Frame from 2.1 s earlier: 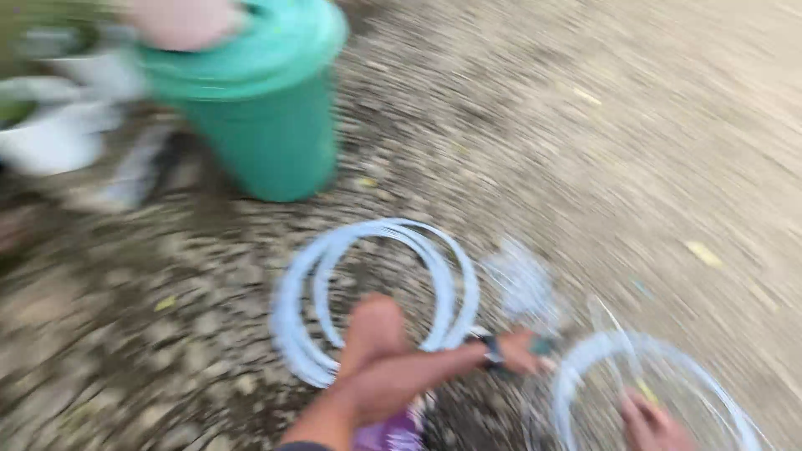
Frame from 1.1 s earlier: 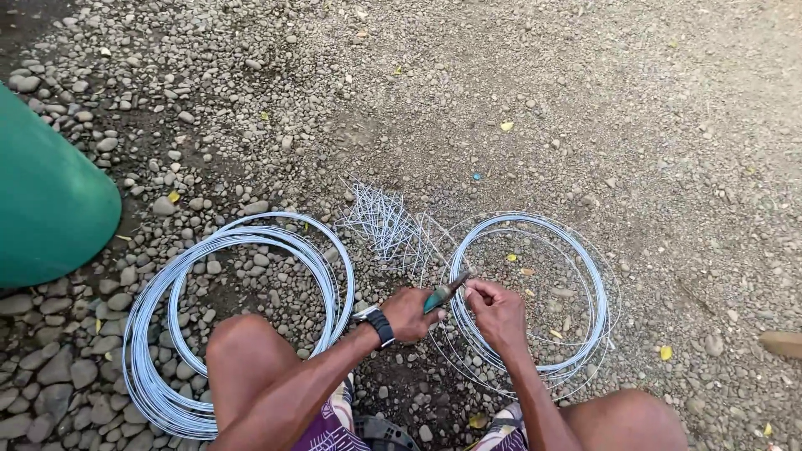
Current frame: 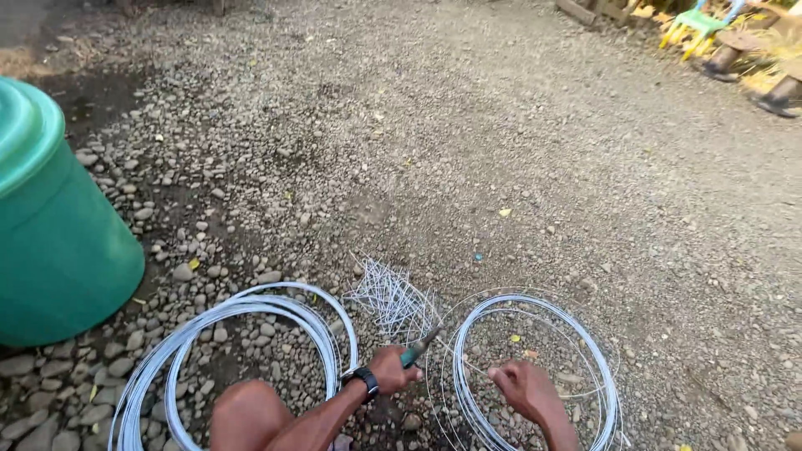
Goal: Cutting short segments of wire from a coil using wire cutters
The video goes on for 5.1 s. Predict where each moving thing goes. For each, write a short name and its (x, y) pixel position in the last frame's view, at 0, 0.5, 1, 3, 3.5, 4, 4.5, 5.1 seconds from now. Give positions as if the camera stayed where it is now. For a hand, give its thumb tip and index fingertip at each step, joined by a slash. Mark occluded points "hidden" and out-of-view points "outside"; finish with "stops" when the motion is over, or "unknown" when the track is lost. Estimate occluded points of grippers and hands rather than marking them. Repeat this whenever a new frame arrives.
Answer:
green-handled wire cutters: (419, 347) (405, 332) (436, 323) (401, 310) (410, 322) (448, 391) (458, 390) (459, 397)
smaller coil of thin wire with a loose end: (535, 378) (540, 380) (533, 378) (498, 360) (535, 388) (552, 377) (544, 378) (541, 377)
left hand: (417, 375)/(411, 367) (401, 350)/(399, 352) (452, 336)/(451, 341) (415, 305)/(420, 306) (424, 327)/(427, 333) (460, 406)/(448, 428) (450, 415)/(441, 407) (455, 419)/(439, 416)
right hand: (491, 370)/(503, 395) (553, 373)/(540, 375) (500, 386)/(490, 382) (471, 380)/(460, 378) (479, 412)/(480, 421) (518, 415)/(547, 382) (526, 388)/(524, 387) (489, 397)/(485, 394)

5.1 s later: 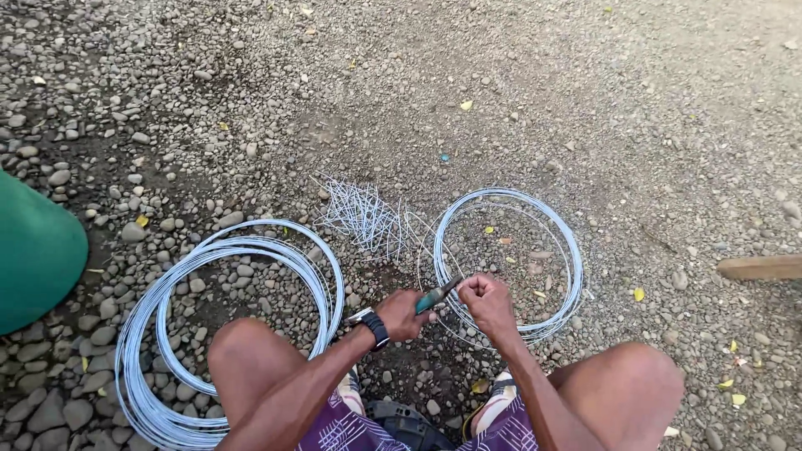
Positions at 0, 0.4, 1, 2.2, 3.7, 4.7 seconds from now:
green-handled wire cutters: (435, 297) (383, 275) (377, 254) (396, 249) (432, 262) (444, 270)
left hand: (434, 317)/(419, 317) (391, 297)/(378, 294) (373, 273)/(368, 266) (413, 253)/(414, 261) (433, 286)/(425, 282) (446, 291)/(432, 293)
right hand: (462, 292)/(458, 290) (473, 308)/(468, 309) (484, 309)/(477, 311) (439, 290)/(435, 290) (488, 250)/(486, 245) (466, 260)/(464, 260)

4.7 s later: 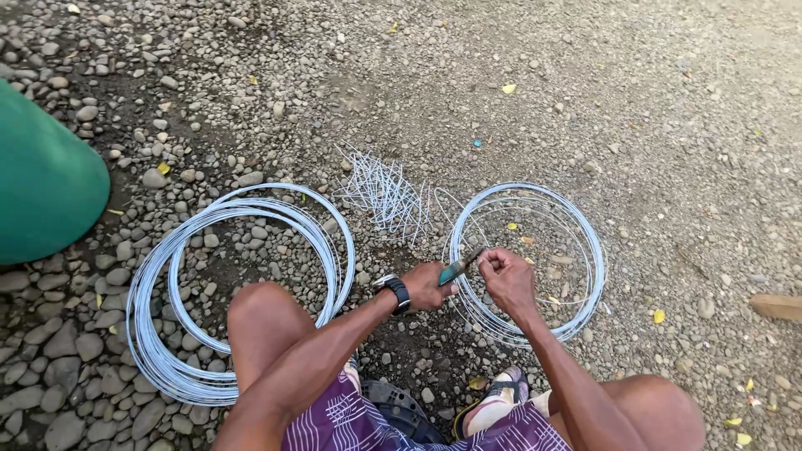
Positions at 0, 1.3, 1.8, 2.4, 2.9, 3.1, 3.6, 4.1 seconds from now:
green-handled wire cutters: (456, 268) (403, 249) (442, 238) (497, 252) (429, 189) (401, 171) (454, 222) (499, 257)
smaller coil of thin wire with a loose end: (526, 263) (510, 261) (510, 251) (511, 260) (507, 254) (512, 249) (522, 234) (509, 224)
left hand: (455, 290)/(440, 290) (400, 265)/(388, 265) (455, 259)/(446, 261) (508, 291)/(506, 279) (446, 222)/(452, 204) (423, 204)/(429, 182) (450, 247)/(455, 231) (478, 248)/(476, 250)
right hand: (482, 262)/(479, 262) (525, 277)/(527, 288) (548, 231)/(552, 233) (514, 221)/(512, 214) (445, 291)/(455, 292) (429, 338)/(438, 337) (423, 277)/(428, 273) (426, 236)/(426, 235)

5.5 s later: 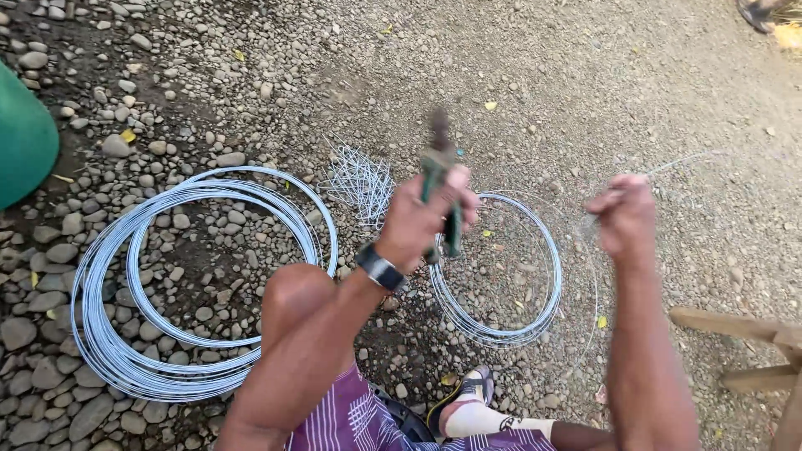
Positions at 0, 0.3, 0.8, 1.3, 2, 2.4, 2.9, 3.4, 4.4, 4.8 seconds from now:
green-handled wire cutters: (439, 175) (388, 173) (436, 226) (432, 207) (450, 244) (473, 283) (436, 238) (464, 273) (447, 270) (392, 249)
smaller coil of thin wire with a loose end: (496, 268) (499, 268) (518, 280) (531, 274) (543, 267) (542, 263) (533, 264) (534, 265) (522, 263) (507, 264)
left hand: (461, 185)/(465, 182) (408, 174)/(404, 162) (453, 222)/(450, 218) (448, 204)/(447, 210) (466, 256)/(458, 266) (479, 301)/(468, 313) (449, 246)/(448, 253) (456, 291)/(448, 289) (450, 290)/(441, 297) (387, 268)/(376, 263)
right hand: (621, 174)/(612, 179) (686, 211)/(683, 191) (538, 270)/(536, 247) (492, 306)/(484, 289) (536, 292)/(540, 296) (543, 287)/(550, 286) (540, 271)/(536, 265) (509, 259)/(506, 254) (482, 266)/(476, 264) (498, 302)/(490, 302)

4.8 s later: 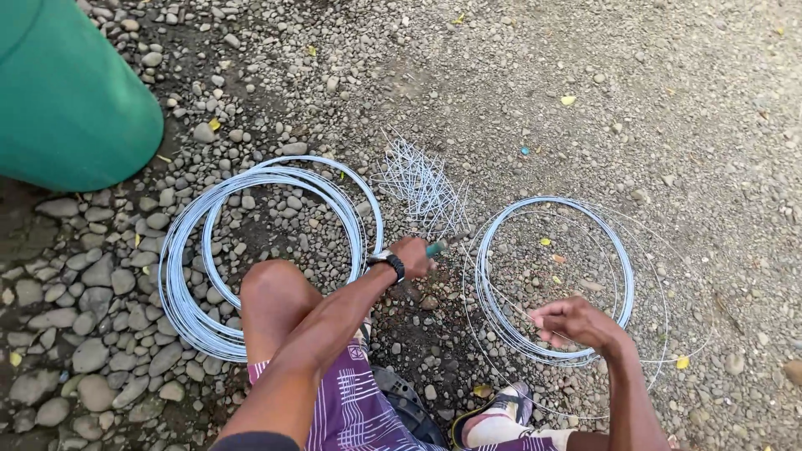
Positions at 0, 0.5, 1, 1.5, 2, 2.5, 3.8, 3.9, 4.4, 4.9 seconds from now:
green-handled wire cutters: (436, 248) (453, 237) (444, 211) (497, 227) (476, 229) (500, 275) (498, 283) (497, 284) (495, 282) (455, 252)
smaller coil of thin wire with a loose end: (554, 279) (546, 277) (550, 267) (559, 267) (560, 270) (582, 276) (565, 272) (565, 273) (561, 271) (549, 274)
left hand: (429, 267)/(418, 261) (444, 250)/(435, 250) (446, 231)/(429, 229) (512, 232)/(516, 235) (488, 225)/(494, 239) (510, 292)/(497, 298) (492, 305)/(476, 302) (491, 306)/(474, 301) (488, 306)/(472, 304) (450, 264)/(439, 267)
right hand: (538, 320)/(529, 318) (544, 316)/(536, 312) (580, 327)/(573, 317) (534, 302)/(529, 291) (516, 303)/(512, 294) (552, 308)/(602, 281) (541, 284)/(541, 275) (539, 283)/(539, 275) (525, 284)/(522, 278) (527, 312)/(516, 321)

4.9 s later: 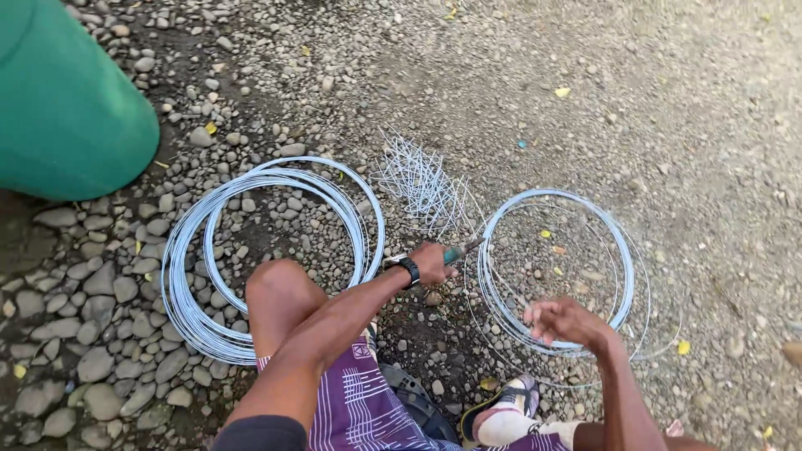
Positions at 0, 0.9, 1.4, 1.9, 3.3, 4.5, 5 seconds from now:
green-handled wire cutters: (459, 252) (472, 252) (445, 218) (498, 230) (461, 239) (489, 231) (485, 242)
smaller coil of thin wire with a loose end: (555, 272) (543, 269) (546, 268) (555, 275) (580, 282) stops
left hand: (454, 264)/(443, 267) (461, 275)/(451, 267) (445, 239)/(440, 234) (515, 231)/(522, 236) (481, 251)/(479, 249) (484, 260)/(482, 250) (468, 263)/(468, 262)
right hand: (534, 311)/(524, 320) (534, 328)/(517, 327) (560, 316)/(548, 307) (533, 288)/(518, 277) (557, 269)/(576, 257) (583, 231)/(585, 214) (554, 234)/(552, 223)

